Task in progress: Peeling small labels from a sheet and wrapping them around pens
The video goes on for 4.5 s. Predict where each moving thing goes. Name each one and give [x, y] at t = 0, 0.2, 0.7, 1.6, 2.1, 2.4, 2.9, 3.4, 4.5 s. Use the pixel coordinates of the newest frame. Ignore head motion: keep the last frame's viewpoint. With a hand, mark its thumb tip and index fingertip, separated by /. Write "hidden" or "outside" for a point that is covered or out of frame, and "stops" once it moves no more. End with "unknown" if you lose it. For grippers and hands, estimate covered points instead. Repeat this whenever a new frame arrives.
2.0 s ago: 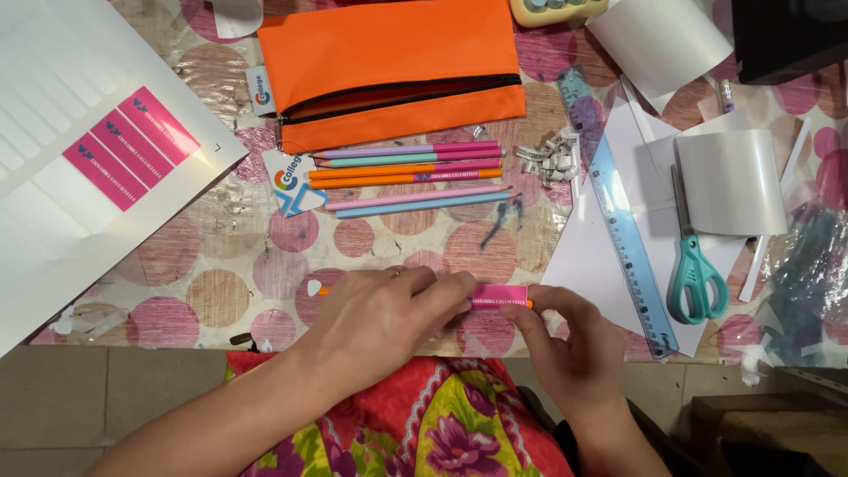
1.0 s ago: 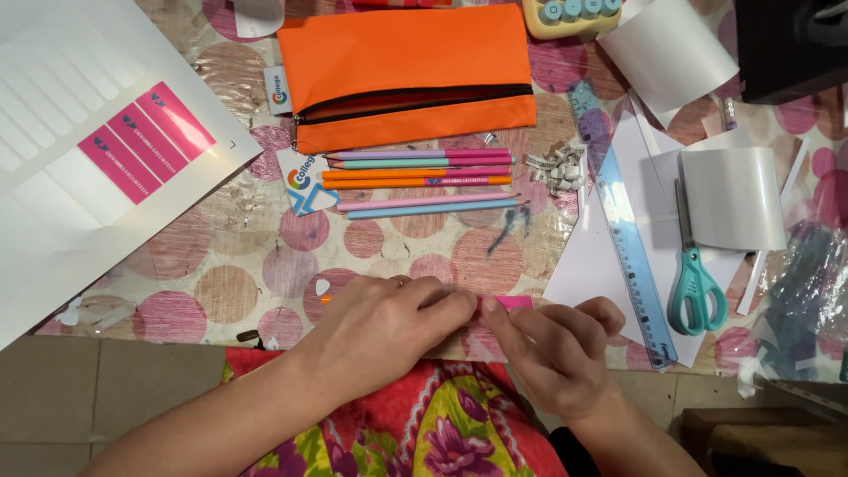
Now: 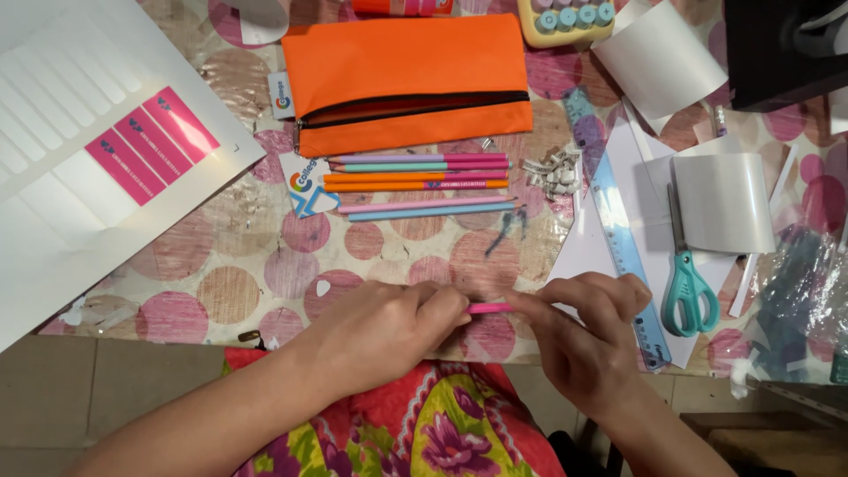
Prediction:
orange pen: [437, 311] [439, 310] [440, 311] [436, 304] [434, 301] [433, 302] [425, 307] [418, 310] [413, 323]
pink name label: [500, 307] [499, 302] [493, 301] [489, 302] [498, 301] [494, 305] [488, 310] [484, 311] [480, 327]
left hand: [450, 322]/[441, 308] [457, 317]/[445, 304] [451, 314]/[462, 308] [457, 316]/[461, 307] [470, 305]/[453, 299] [474, 310]/[463, 294] [464, 309]/[442, 318] [460, 314]/[436, 324] [463, 328]/[452, 334]
right hand: [544, 302]/[510, 297] [547, 297]/[538, 285] [490, 297]/[506, 293] [498, 305]/[498, 297] [496, 305]/[496, 297] [491, 312]/[494, 305] [485, 315]/[481, 307] [527, 305]/[517, 293] [484, 332]/[479, 325]

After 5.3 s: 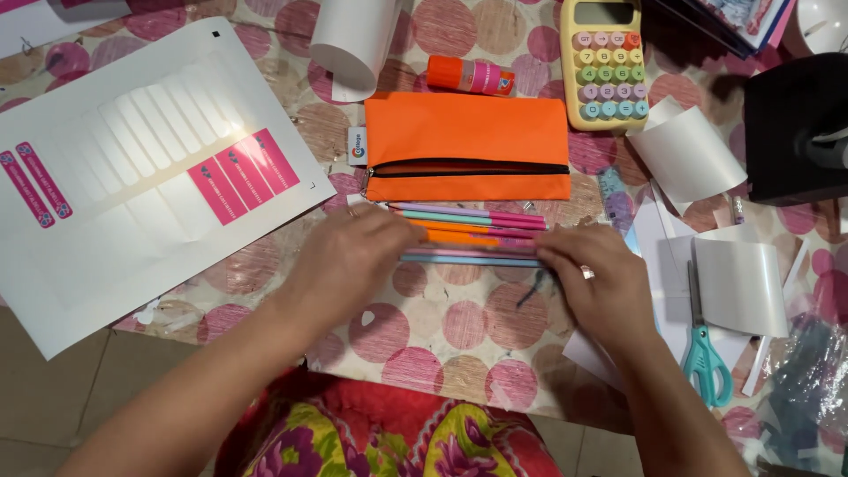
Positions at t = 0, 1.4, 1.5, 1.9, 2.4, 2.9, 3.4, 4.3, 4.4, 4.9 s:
light blue pencil: [474, 261] [478, 327] [471, 330] [454, 323] [460, 328] [394, 330] [411, 332] [442, 335] stops
pink name label: [219, 191] [219, 191] [219, 191] [219, 191] [219, 191] [219, 191] [219, 191] [219, 191] [219, 191] [250, 282]
white label sheet: [143, 179] [143, 179] [143, 179] [143, 179] [143, 179] [230, 161] [209, 215] [190, 217] [191, 220] [182, 243]
left hand: [405, 247]/[419, 248] [392, 360]/[395, 339] [387, 353]/[385, 336] [366, 330]/[374, 319] [309, 335]/[325, 311] [61, 344]/[102, 343] [110, 362]/[132, 345] [148, 368]/[155, 344] [150, 369]/[158, 344] [139, 377]/[140, 357]
right hand: [544, 254]/[534, 245] [507, 354]/[519, 337] [524, 351]/[530, 336] [516, 351]/[519, 335] [504, 357]/[502, 338] [299, 365]/[288, 337] [244, 352]/[216, 302] [149, 363]/[135, 347] [150, 362]/[140, 350] [154, 370]/[145, 359]

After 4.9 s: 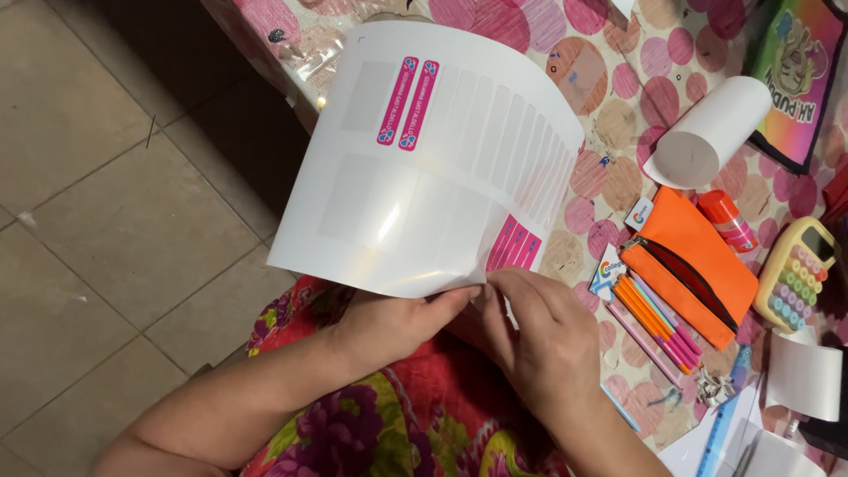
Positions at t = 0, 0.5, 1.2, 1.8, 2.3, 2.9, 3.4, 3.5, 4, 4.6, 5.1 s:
pink name label: [502, 246] [517, 256] [700, 401] [629, 466] [616, 459] [637, 431] [625, 416] [625, 415] [632, 414] stops
white label sheet: [428, 162] [436, 158] [481, 108] [518, 163] stops
left hand: [478, 288]/[472, 267] [478, 279]/[465, 244] [471, 220]/[458, 251] outside/[662, 437] [677, 466]/[676, 437] [683, 423]/[683, 420] [639, 406]/[652, 400] [640, 405]/[648, 398] [646, 403]/[653, 399] stops
right hand: [489, 289]/[495, 277] [534, 257]/[530, 252] [738, 423]/[750, 420] outside outside/[654, 476] [664, 458]/[683, 457] [655, 446]/[671, 454] [653, 444]/[673, 459] [649, 441]/[678, 466] [649, 438]/[682, 465] [645, 436]/[679, 461]

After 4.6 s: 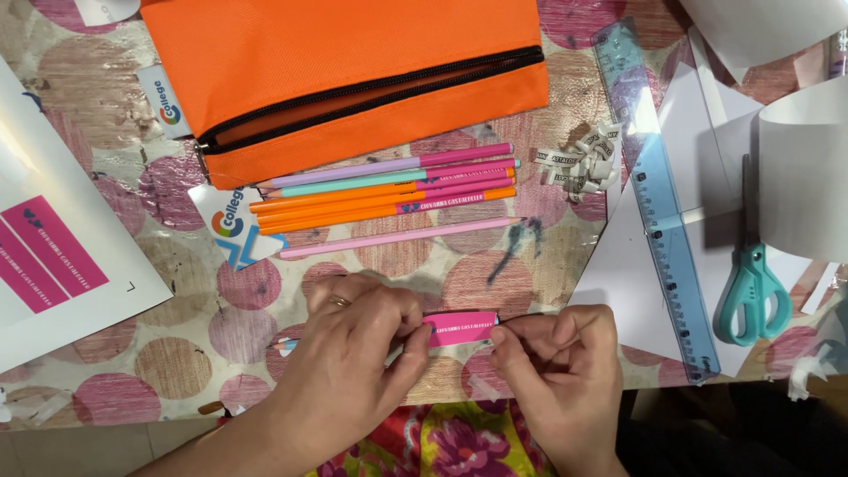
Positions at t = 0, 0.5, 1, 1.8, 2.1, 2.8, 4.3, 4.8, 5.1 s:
left hand: [425, 330]/[405, 336] [422, 325]/[400, 338] [421, 324]/[401, 338] [416, 329]/[409, 322] [392, 318]/[398, 321] [376, 343]/[375, 329] [370, 339]/[383, 326] [382, 334]/[383, 327] [382, 340]/[383, 333]
right hand: [500, 338]/[559, 344] [496, 336]/[553, 340] [491, 330]/[541, 336] [457, 358]/[445, 333] [458, 358]/[443, 334] [415, 351]/[422, 334] [433, 368]/[431, 345] [456, 367]/[460, 327] [426, 365]/[419, 332]

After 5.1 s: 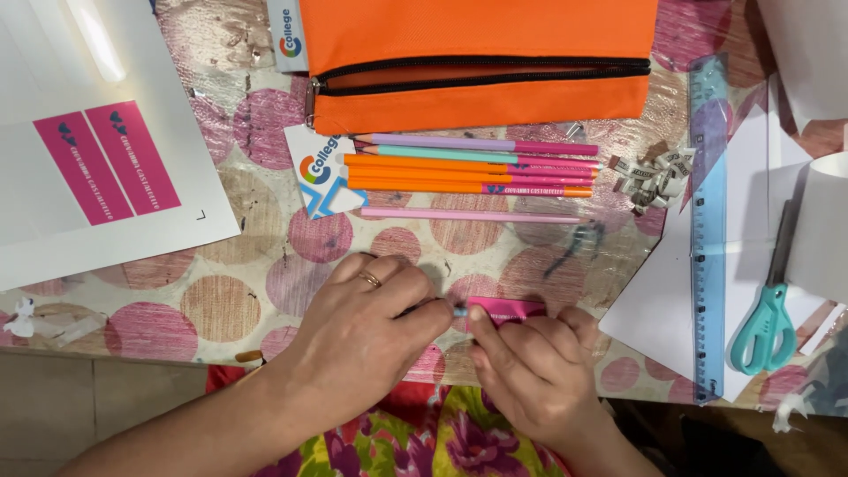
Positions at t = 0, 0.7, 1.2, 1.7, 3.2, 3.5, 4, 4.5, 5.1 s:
light blue pencil: [433, 311] [434, 311] [461, 328] [455, 370] [467, 396] [463, 384] [455, 382] [445, 380] [445, 388]
pink name label: [506, 314] [505, 316] [539, 346] [532, 380] [543, 408] [536, 396] [521, 388] [511, 389] [512, 393]
left hand: [442, 318]/[445, 311] [439, 314]/[450, 307] [448, 343]/[469, 326] [498, 391]/[495, 351] [471, 405]/[485, 387] [482, 416]/[481, 389] [483, 402]/[485, 367] [480, 403]/[479, 377] [454, 400]/[487, 374]
right hand: [475, 350]/[476, 316] [554, 349]/[555, 320] [557, 379]/[604, 333] [548, 391]/[600, 367] [513, 420]/[520, 393] [531, 412]/[509, 375] [528, 398]/[518, 375] [559, 394]/[518, 367] [579, 406]/[523, 374]

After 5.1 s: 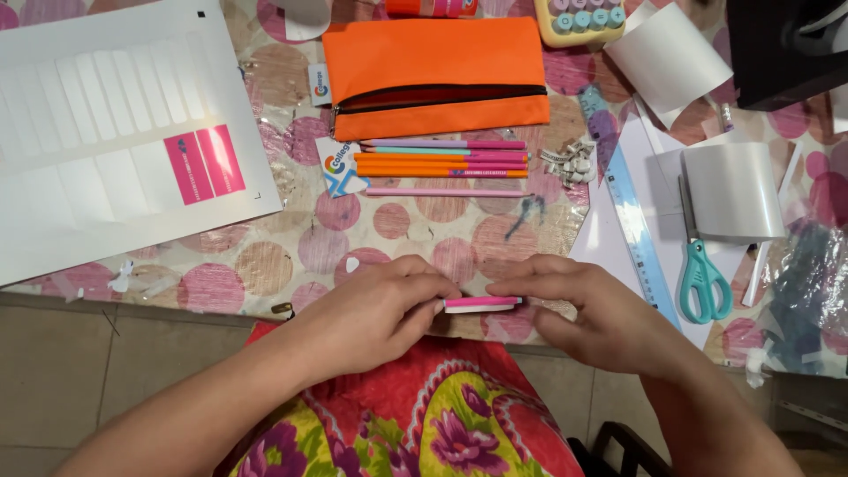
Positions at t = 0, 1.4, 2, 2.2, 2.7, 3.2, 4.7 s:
light blue pencil: [429, 305] [441, 298] [438, 300] [439, 302] [440, 305] [438, 300] [453, 160]
pink name label: [481, 303] [489, 294] [491, 298] [492, 302] [491, 309] [489, 302] [505, 162]
left hand: [435, 304]/[461, 294] [443, 299]/[465, 294] [476, 301]/[466, 298] [476, 303]/[462, 306] [468, 309]/[450, 316] [459, 302]/[450, 308] [326, 229]/[327, 220]
right hand: [534, 310]/[488, 290] [488, 299]/[492, 293] [488, 305]/[492, 300] [486, 311]/[490, 303] [506, 312]/[487, 301] [497, 309]/[508, 290] [562, 166]/[588, 163]

